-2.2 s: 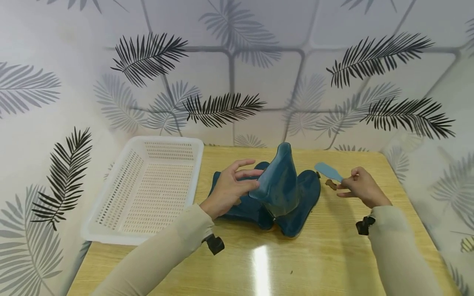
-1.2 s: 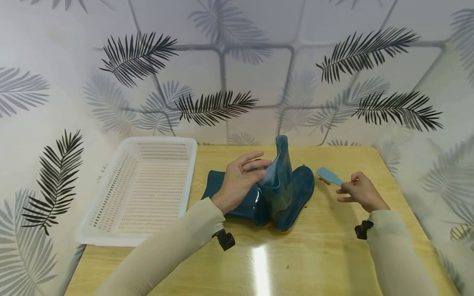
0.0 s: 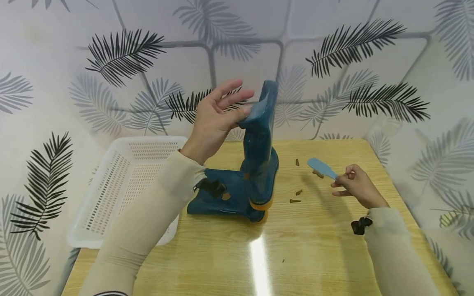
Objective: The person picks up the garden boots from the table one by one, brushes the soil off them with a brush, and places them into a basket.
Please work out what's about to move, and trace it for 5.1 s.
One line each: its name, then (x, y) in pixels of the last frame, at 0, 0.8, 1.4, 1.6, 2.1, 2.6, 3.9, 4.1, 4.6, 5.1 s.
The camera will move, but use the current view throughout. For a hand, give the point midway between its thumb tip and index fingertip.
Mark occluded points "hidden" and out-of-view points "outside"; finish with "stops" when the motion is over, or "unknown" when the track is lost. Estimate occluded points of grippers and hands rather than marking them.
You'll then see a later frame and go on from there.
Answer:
dark teal rubber boot: (260, 152) (240, 171) (228, 174) (226, 174) (223, 169) (232, 150) (236, 166) (242, 168) (245, 169) (236, 168)
light blue brush: (327, 171) (310, 174) (304, 174) stops
left hand: (246, 101) (221, 134) (204, 141) (206, 141) (197, 133) (213, 100) (204, 120) (213, 116) (215, 111) (192, 129)
right hand: (334, 173) (319, 174) (313, 173) stops

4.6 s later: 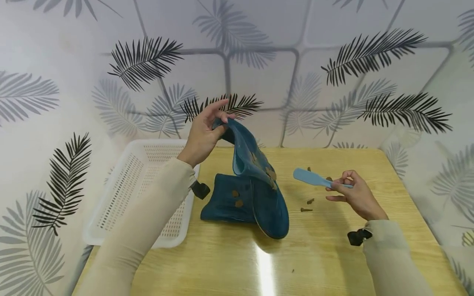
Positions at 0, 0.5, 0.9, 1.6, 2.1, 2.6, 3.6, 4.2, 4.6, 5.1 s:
dark teal rubber boot: (258, 174) (248, 173) (248, 177) (243, 174) (241, 175) (239, 175) hidden (236, 176) stops
light blue brush: (319, 180) (319, 181) (317, 181) (314, 179) (310, 178) (298, 173) (273, 177) (265, 176) (273, 168) (280, 172)
left hand: (230, 116) (206, 133) (195, 135) (193, 142) (194, 147) (198, 154) unknown
right hand: (329, 180) (329, 181) (327, 180) (323, 179) (320, 177) (308, 171) (287, 171) (280, 171) (286, 164) (293, 161)

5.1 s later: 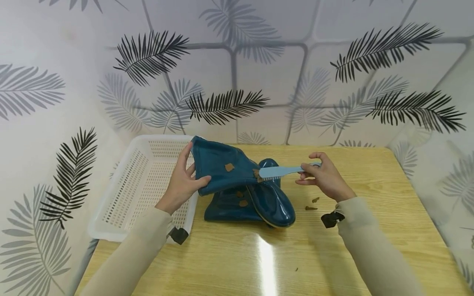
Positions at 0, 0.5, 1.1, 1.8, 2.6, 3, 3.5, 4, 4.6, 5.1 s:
light blue brush: (286, 170) (278, 171) (273, 171) (271, 165) (274, 166) (270, 162) (278, 165) (281, 167) (273, 166) (272, 162)
right hand: (299, 159) (293, 160) (290, 159) (287, 155) (288, 158) (286, 154) (292, 156) (295, 157) (289, 158) (291, 155)

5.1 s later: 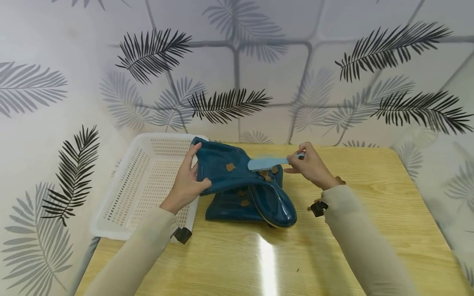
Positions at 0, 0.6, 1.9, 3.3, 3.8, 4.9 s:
light blue brush: (274, 162) (284, 158) (301, 169) (282, 165) (249, 153) (251, 157)
right hand: (293, 155) (300, 153) (317, 161) (296, 156) (267, 145) (269, 146)

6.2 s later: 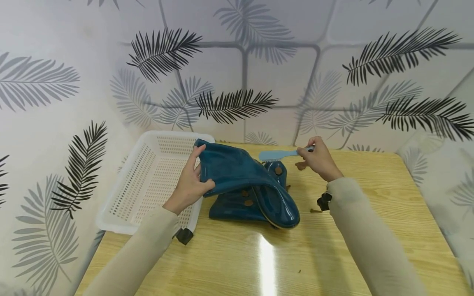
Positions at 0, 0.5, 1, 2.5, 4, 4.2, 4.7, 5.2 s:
dark teal rubber boot: (245, 173) (245, 172) (248, 168) (209, 137) (142, 154) (141, 155) (147, 159) (146, 161)
light blue brush: (285, 154) (290, 162) (290, 165) (304, 177) (312, 183) (313, 184) (314, 186) (308, 184)
left hand: (213, 162) (214, 161) (220, 145) (179, 100) (119, 122) (120, 124) (116, 125) (121, 135)
right hand: (300, 149) (303, 155) (305, 159) (319, 171) (328, 179) (328, 180) (328, 182) (323, 181)

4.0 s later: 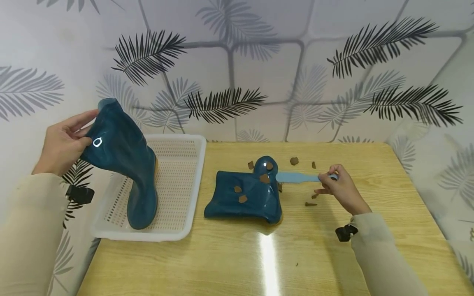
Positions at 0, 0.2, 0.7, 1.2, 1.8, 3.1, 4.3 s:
light blue brush: (304, 178) (304, 178) (305, 180) (299, 179) (291, 174) (274, 174) (277, 178)
left hand: (107, 127) (108, 130) (104, 131) (110, 140) (167, 155) (219, 189) (219, 184)
right hand: (318, 172) (319, 173) (319, 175) (314, 174) (306, 169) (286, 168) (290, 170)

